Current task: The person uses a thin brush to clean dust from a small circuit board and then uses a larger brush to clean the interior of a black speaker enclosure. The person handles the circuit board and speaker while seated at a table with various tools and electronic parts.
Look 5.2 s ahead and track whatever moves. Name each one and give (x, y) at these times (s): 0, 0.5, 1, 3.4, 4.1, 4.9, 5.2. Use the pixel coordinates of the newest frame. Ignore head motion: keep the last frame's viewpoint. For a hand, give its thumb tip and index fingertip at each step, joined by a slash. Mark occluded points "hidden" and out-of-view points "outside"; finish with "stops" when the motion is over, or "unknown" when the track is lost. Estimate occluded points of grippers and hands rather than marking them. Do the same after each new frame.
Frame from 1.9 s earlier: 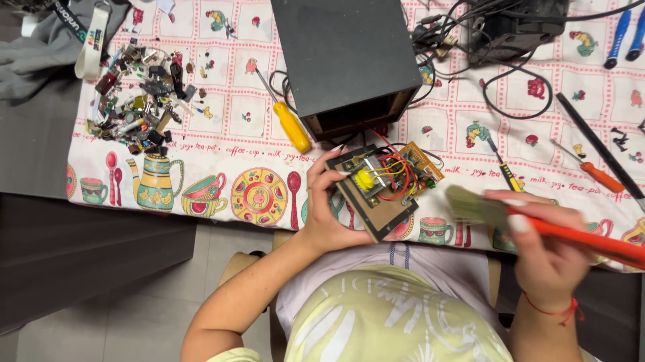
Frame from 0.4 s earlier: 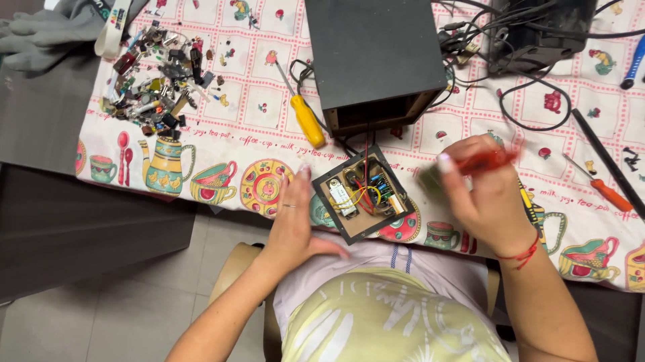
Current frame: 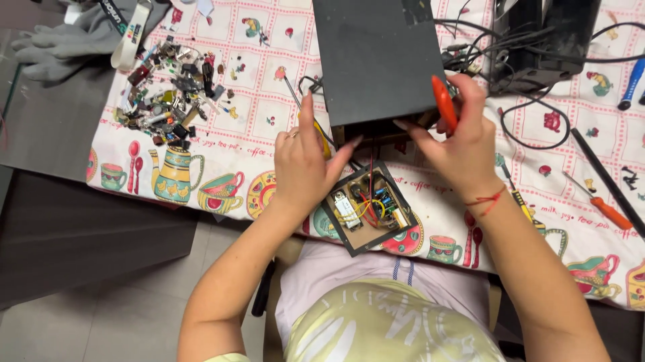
large paintbrush with orange handle: (444, 105) (457, 81) (480, 37) (504, 131) (458, 153) (441, 99) (444, 78)
black speaker enclosure: (379, 68) (389, 57) (401, 56) (396, 64) (398, 62) (396, 64) (401, 63)
left hand: (352, 144)/(305, 100) (351, 113)/(324, 75) (362, 100)/(343, 60) (354, 86)/(349, 57) (356, 88)/(350, 59) (355, 93)/(345, 65) (356, 94)/(347, 66)
right hand: (408, 125)/(451, 81) (436, 88)/(456, 42) (450, 64)/(466, 10) (512, 137)/(509, 121) (440, 154)/(463, 154) (447, 79)/(455, 86) (424, 72)/(435, 75)

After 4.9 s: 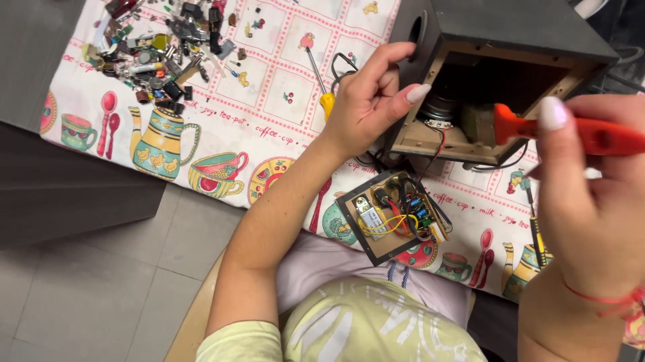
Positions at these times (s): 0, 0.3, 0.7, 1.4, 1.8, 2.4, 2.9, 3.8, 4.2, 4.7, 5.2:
large paintbrush with orange handle: (534, 128) (547, 104) (498, 105) (474, 111) (464, 122) (457, 132) (493, 130) (499, 135) (549, 115) (544, 142) (518, 141)
black speaker enclosure: (491, 72) (496, 72) (498, 71) (498, 68) (499, 66) (498, 68) (497, 70) (494, 65) (495, 61) (498, 53) (498, 53)
left hand: (418, 93)/(411, 54) (419, 95)/(412, 57) (417, 93)/(411, 56) (413, 94)/(411, 57) (413, 92)/(409, 56) (412, 92)/(408, 56) (411, 95)/(408, 57) (413, 94)/(409, 58) (414, 89)/(410, 56) (416, 81)/(412, 52) (416, 79)/(411, 52)
right hand: (555, 107)/(557, 116) (526, 91)/(534, 97) (490, 105)/(480, 98) (451, 117)/(446, 101) (445, 116)/(447, 118) (453, 143)/(454, 145) (513, 120)/(503, 129) (483, 141)/(499, 137) outside/(601, 100) (604, 214)/(601, 181) (536, 218)/(546, 194)

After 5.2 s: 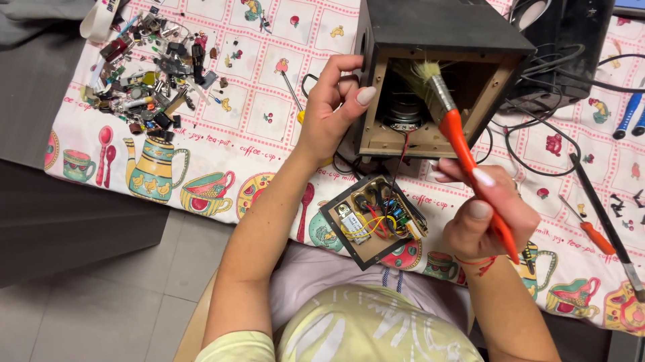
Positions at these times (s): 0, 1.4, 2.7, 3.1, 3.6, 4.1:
large paintbrush with orange handle: (457, 139) (491, 169) (429, 197) (445, 157) (505, 176) (492, 213)
right hand: (480, 206)/(487, 183) (480, 248)/(484, 231) (463, 223)/(436, 224) (446, 202)/(445, 196) (515, 220)/(497, 214) (521, 236)/(495, 236)

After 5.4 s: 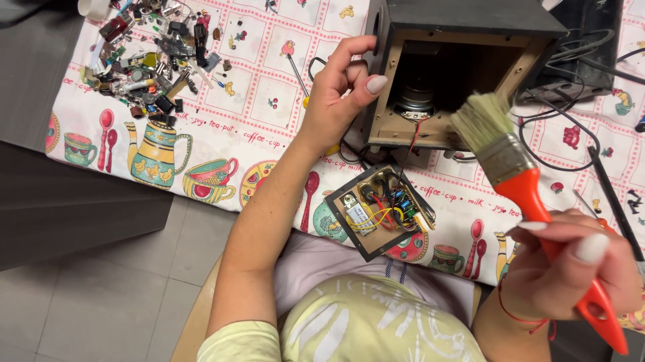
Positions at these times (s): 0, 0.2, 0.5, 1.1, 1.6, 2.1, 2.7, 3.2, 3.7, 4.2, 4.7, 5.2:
large paintbrush with orange handle: (528, 201) (558, 213) (556, 215) (537, 216) (529, 214) (529, 213) (497, 185) (510, 151) (493, 197) (476, 153) (465, 147) (473, 138)
right hand: (592, 239)/(543, 229) (638, 271)/(569, 252) (639, 276)/(571, 253) (620, 268)/(558, 254) (613, 264)/(550, 250) (615, 264)/(552, 250) (524, 232)/(502, 220) (510, 195)/(498, 180) (525, 218)/(510, 217) (517, 167)/(497, 165) (498, 176)/(480, 166) (494, 154)/(484, 151)

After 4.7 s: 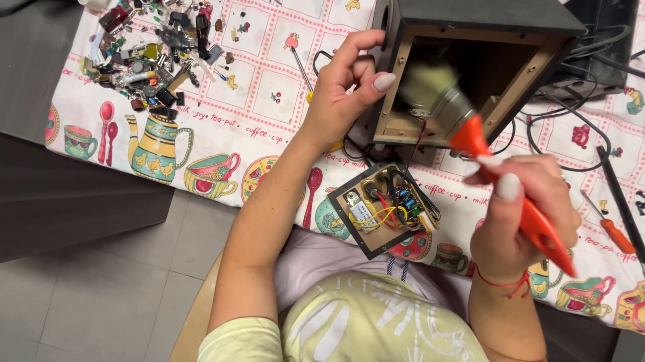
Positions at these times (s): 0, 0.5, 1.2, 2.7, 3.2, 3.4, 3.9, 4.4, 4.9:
large paintbrush with orange handle: (476, 146) (483, 137) (457, 126) (427, 125) (432, 126) (463, 116) (591, 217) (626, 260) (636, 251)
black speaker enclosure: (469, 56) (469, 55) (469, 59) (468, 56) (466, 54) (467, 56) (461, 61) (451, 59) (463, 65)
left hand: (386, 77)/(384, 42) (387, 78)/(385, 41) (388, 79)/(386, 43) (392, 93)/(385, 52) (392, 95)/(384, 55) (392, 98)/(384, 59) (396, 102)/(382, 69) (383, 111)/(369, 73) (392, 130)/(388, 97)
right hand: (510, 177)/(490, 166) (505, 153)/(494, 151) (456, 143)/(452, 136) (404, 121)/(403, 106) (411, 138)/(406, 127) (448, 132)/(448, 130) outside/(620, 255) outside outside/(641, 288)

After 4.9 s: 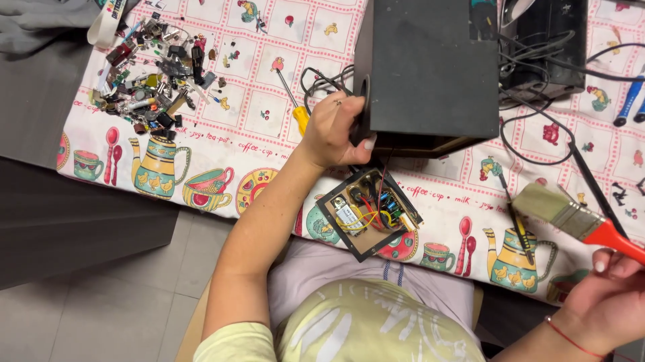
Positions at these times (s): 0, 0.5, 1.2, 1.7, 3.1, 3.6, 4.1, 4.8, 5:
large paintbrush with orange handle: (605, 234) (610, 225) (573, 236) stops
speaker back panel with circuit board: (368, 213) (368, 213) (376, 212) (380, 212) (389, 235) (401, 225) (415, 213) (431, 205) (428, 200)
left hand: (371, 136)/(365, 107) (356, 127)/(355, 86) (377, 269)/(349, 195) (381, 257)/(368, 196) (395, 293)/(378, 180) (408, 289)/(397, 187) (403, 244)/(401, 183) (410, 224)/(410, 185) (401, 217)/(408, 176)
right hand: outside/(627, 276) outside/(631, 239) outside/(631, 292) (594, 247)/(617, 238) (416, 255)/(444, 226) (432, 252)/(454, 214) (437, 240)/(470, 200) (430, 233)/(462, 184) (433, 233)/(460, 190)

